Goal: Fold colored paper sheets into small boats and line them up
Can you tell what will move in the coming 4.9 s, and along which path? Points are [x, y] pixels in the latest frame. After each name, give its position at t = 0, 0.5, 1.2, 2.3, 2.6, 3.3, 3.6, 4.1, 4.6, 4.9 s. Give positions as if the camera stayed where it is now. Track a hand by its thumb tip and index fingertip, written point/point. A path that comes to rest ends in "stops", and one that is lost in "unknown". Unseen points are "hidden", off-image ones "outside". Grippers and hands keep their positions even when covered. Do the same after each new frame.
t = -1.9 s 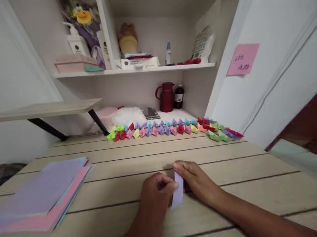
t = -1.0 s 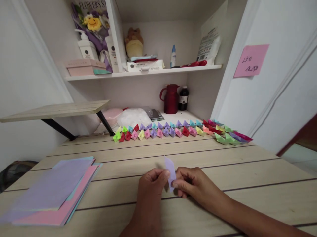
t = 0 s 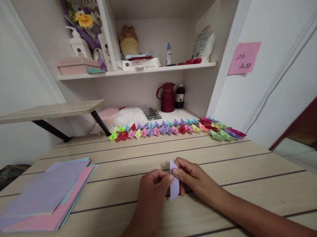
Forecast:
small lavender paper boat: [174, 180] [167, 175] [177, 175] [170, 173] [172, 171] [171, 177] [172, 178] [174, 179] [175, 180] [177, 179]
left hand: [174, 176]/[173, 183] [166, 171]/[165, 175] [173, 171]/[171, 175] [169, 178]/[164, 162] [165, 184]/[170, 174] [163, 185]/[165, 183] [165, 185]/[168, 187] [164, 185]/[168, 190] [169, 183]/[171, 193] [169, 184]/[173, 193]
right hand: [173, 171]/[176, 180] [171, 179]/[172, 186] [177, 169]/[179, 190] [177, 177]/[181, 177] [177, 174]/[182, 175] [182, 180]/[181, 183] [182, 180]/[180, 182] [179, 182]/[179, 178] [177, 174]/[179, 180] [181, 181]/[177, 180]

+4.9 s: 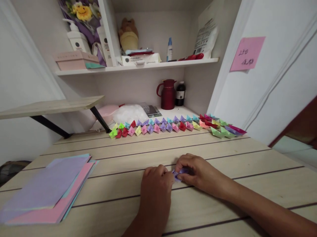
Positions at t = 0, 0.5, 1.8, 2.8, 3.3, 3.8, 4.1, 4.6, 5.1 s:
small lavender paper boat: [177, 174] [177, 175] [174, 167] [173, 169] [173, 171] [174, 170] [172, 169] [171, 167] [173, 170]
left hand: [169, 179]/[173, 188] [169, 180]/[174, 184] [170, 170]/[169, 174] [171, 172]/[170, 171] [170, 170]/[171, 175] [175, 178]/[175, 176] [172, 169]/[173, 173] [169, 161]/[172, 170] [172, 167]/[172, 174]
right hand: [181, 176]/[177, 175] [181, 177]/[177, 176] [178, 167]/[182, 164] [179, 167]/[171, 152] [176, 166]/[170, 155] [178, 168]/[170, 155] [179, 157]/[172, 156] [182, 157]/[180, 177] [172, 164]/[180, 178]

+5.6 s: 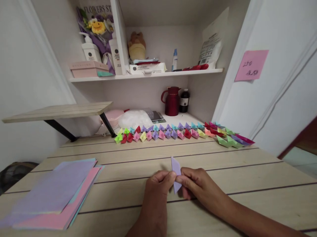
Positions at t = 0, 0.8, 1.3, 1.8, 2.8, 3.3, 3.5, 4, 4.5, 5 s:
small lavender paper boat: [176, 175] [182, 183] [181, 180] [181, 175] [185, 180] [187, 180] [186, 180] [187, 180] [187, 185] [186, 178]
left hand: [175, 172]/[180, 180] [179, 191]/[178, 180] [178, 187]/[178, 179] [167, 186]/[176, 177] [176, 184]/[177, 192] [177, 188]/[178, 193] [178, 186]/[179, 193] [178, 185]/[180, 190] stops
right hand: [176, 176]/[183, 191] [192, 184]/[184, 172] [190, 181]/[186, 180] [193, 173]/[190, 176] [192, 186]/[188, 180] [190, 186]/[185, 180] [190, 186]/[184, 176] [188, 184]/[184, 183] [186, 180]/[182, 182] [198, 176]/[188, 165]

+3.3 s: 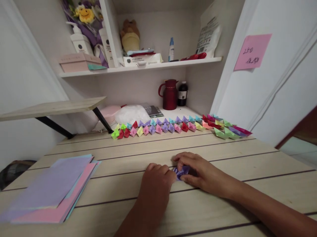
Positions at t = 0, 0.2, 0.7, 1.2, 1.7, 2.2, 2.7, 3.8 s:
small lavender paper boat: [180, 172] [180, 172] [180, 172] [180, 177] [180, 171] [179, 172] [183, 145] [214, 133]
left hand: [172, 180]/[173, 185] [173, 178]/[174, 185] [173, 177]/[174, 182] [173, 175]/[175, 182] [172, 176]/[175, 180] [171, 175]/[174, 180] [161, 164]/[155, 145] [169, 173]/[173, 175]
right hand: [184, 178]/[179, 173] [184, 178]/[178, 169] [183, 176]/[178, 175] [181, 172]/[177, 174] [192, 168]/[182, 158] [188, 168]/[185, 169] [191, 150]/[192, 153] [219, 137]/[220, 139]

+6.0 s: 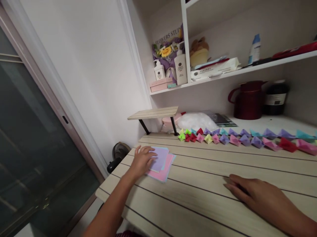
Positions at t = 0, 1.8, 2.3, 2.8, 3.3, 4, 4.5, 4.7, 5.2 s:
lavender paper sheet: [158, 159] [153, 144] [239, 149] [265, 154] [295, 156] [267, 155] [279, 159] stops
left hand: [154, 159]/[159, 157] [150, 146]/[151, 146] [218, 145]/[215, 146] [237, 152]/[238, 152] [256, 176]/[255, 162] [245, 163]/[225, 151] [252, 168]/[243, 158] [236, 157]/[231, 152] [242, 159]/[237, 155]

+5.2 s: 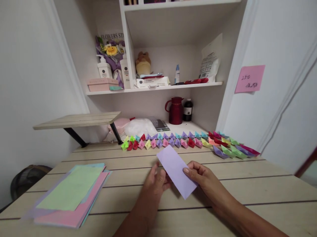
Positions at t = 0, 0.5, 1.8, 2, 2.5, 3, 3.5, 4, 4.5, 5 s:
lavender paper sheet: [177, 171] [174, 190] [176, 183] [176, 182] [176, 182] [177, 182] [178, 182] [173, 174] [173, 180] [193, 196]
left hand: [163, 168]/[163, 161] [169, 172]/[176, 174] [168, 191]/[180, 193] [169, 193]/[183, 192] [169, 193]/[183, 191] [172, 195]/[186, 190] [173, 190]/[183, 188] [175, 179]/[177, 179] [168, 172]/[167, 175] [169, 178]/[176, 179]
right hand: [185, 168]/[189, 176] [185, 171]/[180, 162] [187, 178]/[184, 176] [185, 175]/[183, 176] [184, 173]/[183, 165] [184, 175]/[187, 173] [186, 175]/[186, 171] [182, 167]/[184, 167] [181, 176]/[173, 167] [187, 187]/[194, 192]

